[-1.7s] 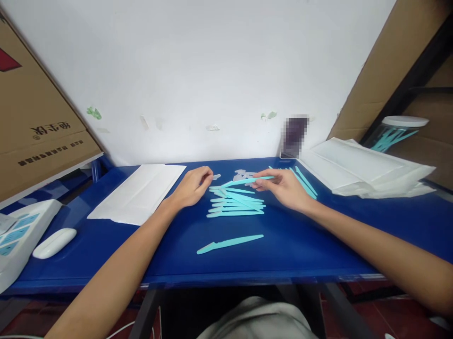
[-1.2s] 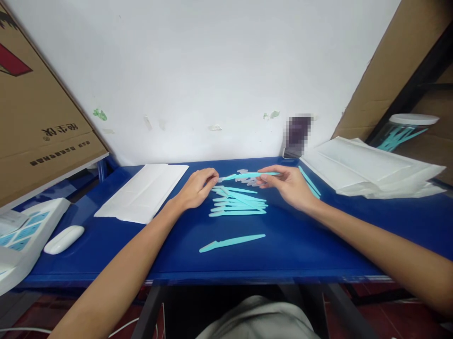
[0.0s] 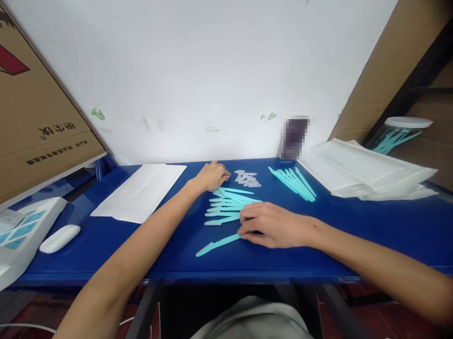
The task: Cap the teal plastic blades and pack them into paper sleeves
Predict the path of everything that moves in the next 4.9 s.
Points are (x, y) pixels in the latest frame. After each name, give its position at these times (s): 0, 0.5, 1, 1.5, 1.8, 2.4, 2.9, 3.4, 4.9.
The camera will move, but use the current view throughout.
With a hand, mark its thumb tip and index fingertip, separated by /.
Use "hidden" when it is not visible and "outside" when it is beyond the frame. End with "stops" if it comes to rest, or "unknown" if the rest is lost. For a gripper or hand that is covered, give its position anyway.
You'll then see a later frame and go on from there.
teal plastic blade: (228, 240) (228, 199) (242, 175) (241, 177) (241, 176) (243, 176) (243, 175) (241, 179) hidden
small translucent blade cap: hidden (198, 179) (216, 175) (215, 169) (215, 171) (219, 170) (219, 169) (226, 175) hidden
bunch of capped teal blades: (231, 206) (231, 206) (231, 206) (231, 206) (231, 206) (231, 206) (231, 206) (231, 206) (219, 212)
white paper sleeve: (151, 192) (151, 192) (151, 192) (151, 192) (151, 192) (151, 192) (151, 192) (151, 192) (161, 192)
left hand: (229, 177)/(229, 179) (199, 179)/(198, 180) (219, 179)/(217, 176) (217, 173)/(209, 183) (211, 167)/(205, 180) (215, 168)/(211, 181) (214, 168)/(210, 180) (222, 173)/(216, 184) (188, 177)/(181, 176)
right hand: (243, 238)/(241, 239) (245, 208)/(250, 214) (258, 181)/(257, 184) (258, 182)/(258, 185) (258, 182)/(259, 184) (260, 180)/(260, 184) (261, 179)/(261, 183) (258, 181)/(257, 184) (236, 206)/(230, 206)

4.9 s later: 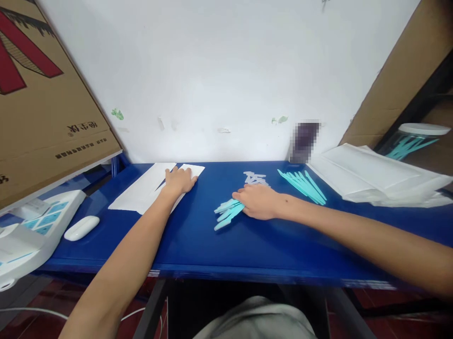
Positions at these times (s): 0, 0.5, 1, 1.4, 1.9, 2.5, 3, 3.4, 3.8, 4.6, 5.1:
bunch of capped teal blades: (232, 210) (261, 182) (243, 180) (241, 177) (249, 164) (231, 159) hidden hidden hidden hidden hidden
white paper sleeve: (173, 189) (187, 186) (191, 178) (196, 168) (198, 185) (208, 180) (364, 169) stops
white paper sleeve: (142, 187) (142, 187) (142, 187) (142, 187) (142, 187) (142, 187) (142, 187) (142, 187) (141, 187) (165, 184) (165, 184)
left hand: (198, 176)/(191, 175) (211, 182)/(201, 165) unknown
right hand: (246, 206)/(240, 206) (243, 187)/(258, 197) (236, 189)/(248, 196) (247, 179)/(251, 181) (263, 157)/(261, 158) (228, 155)/(211, 143) (297, 152)/(299, 143) unknown

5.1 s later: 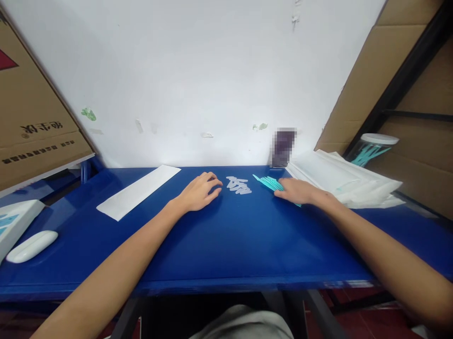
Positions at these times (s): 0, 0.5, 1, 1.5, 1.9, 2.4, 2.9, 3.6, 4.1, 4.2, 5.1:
bunch of teal plastic blades: (277, 187) (275, 181) (233, 217) (233, 221) (234, 223) (235, 225) (242, 228) stops
small bunch of teal blades: hidden (269, 193) (269, 193) (269, 193) (269, 193) (269, 193) (270, 190) (272, 191) (247, 199) (239, 207) (240, 211)
left hand: (221, 189)/(223, 187) (221, 190)/(222, 189) (213, 186)/(214, 185) (226, 197)/(226, 189) (222, 192)/(223, 188) (222, 192)/(222, 190) (239, 207)/(239, 194) (242, 216)/(242, 195) (220, 179)/(225, 178) (219, 182)/(226, 181) (218, 182)/(219, 184)
right hand: (274, 192)/(280, 192) (273, 187)/(275, 187) (240, 225)/(241, 213) (243, 223)/(233, 210) (245, 230)/(230, 220) (244, 230)/(231, 219) (272, 186)/(274, 182) (275, 194)/(283, 197) (256, 200)/(258, 202) (250, 204)/(250, 206) (265, 186)/(269, 191)

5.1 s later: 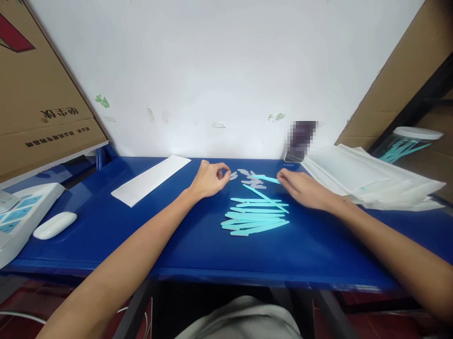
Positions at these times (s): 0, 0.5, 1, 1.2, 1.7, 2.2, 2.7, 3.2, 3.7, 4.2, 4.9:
teal plastic blade: (268, 179) (260, 192) (257, 194) (259, 193) (263, 188) (263, 193) (257, 193) (251, 192) stops
small translucent blade cap: (234, 176) (233, 177) (233, 177) (235, 181) (236, 187) (240, 192) (238, 190) (236, 190) (232, 189) stops
teal plastic blade: hidden hidden hidden hidden hidden hidden hidden hidden (253, 203) (258, 191) (258, 183)
left hand: (229, 173)/(230, 176) (227, 177)/(228, 180) (229, 181)/(233, 176) (232, 183)/(233, 181) (233, 186)/(233, 188) (239, 191)/(237, 193) (238, 192)/(236, 192) (237, 189)/(235, 190) (228, 180)/(233, 176) (223, 180)/(227, 179) (234, 179)/(237, 179)
right hand: (279, 180)/(283, 185) (269, 193)/(271, 197) (261, 200)/(259, 199) (262, 199)/(258, 204) (267, 190)/(267, 197) (268, 195)/(266, 198) (264, 194)/(261, 196) (265, 192)/(260, 187) (267, 210)/(267, 211) (268, 198)/(270, 199) (272, 186)/(273, 190)

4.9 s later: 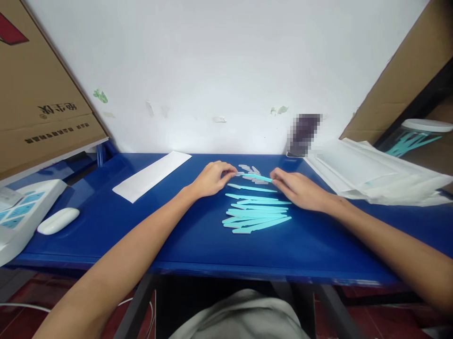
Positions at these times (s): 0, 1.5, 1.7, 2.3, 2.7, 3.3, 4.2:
teal plastic blade: (260, 178) (255, 186) (255, 186) (255, 186) (255, 186) hidden hidden
teal plastic blade: hidden (261, 182) (260, 174) (259, 171) (256, 175) (254, 187) hidden
small translucent blade cap: hidden hidden (220, 170) (232, 175) (236, 177) hidden hidden
right hand: (274, 181)/(274, 185) (281, 192)/(283, 196) (277, 184)/(278, 186) (280, 172)/(277, 174) (278, 174)/(275, 177) (270, 192)/(273, 193) (291, 209)/(293, 211)

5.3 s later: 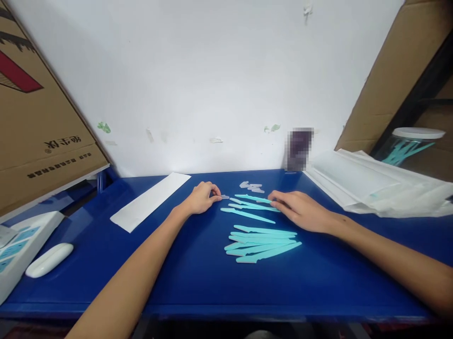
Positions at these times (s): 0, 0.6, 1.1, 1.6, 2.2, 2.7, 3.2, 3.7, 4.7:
small translucent blade cap: (224, 197) (230, 188) (231, 192) hidden hidden hidden hidden hidden hidden
teal plastic blade: (263, 231) (263, 231) (263, 231) (263, 231) (263, 228) (275, 207) (268, 186) (263, 190) (256, 202)
left hand: (223, 196)/(220, 197) (229, 194)/(230, 188) (230, 195)/(233, 191) (235, 199)/(239, 196) (249, 199)/(258, 196) (234, 193)/(240, 195) (228, 189)/(231, 190) (237, 187)/(239, 187) (241, 191)/(243, 190)
right hand: (273, 202)/(272, 206) (273, 197)/(271, 202) (273, 197)/(272, 203) (270, 205)/(266, 207) (281, 232)/(287, 234) (284, 215)/(290, 218) (280, 192)/(280, 196) (279, 194)/(273, 194) (272, 229)/(272, 225)

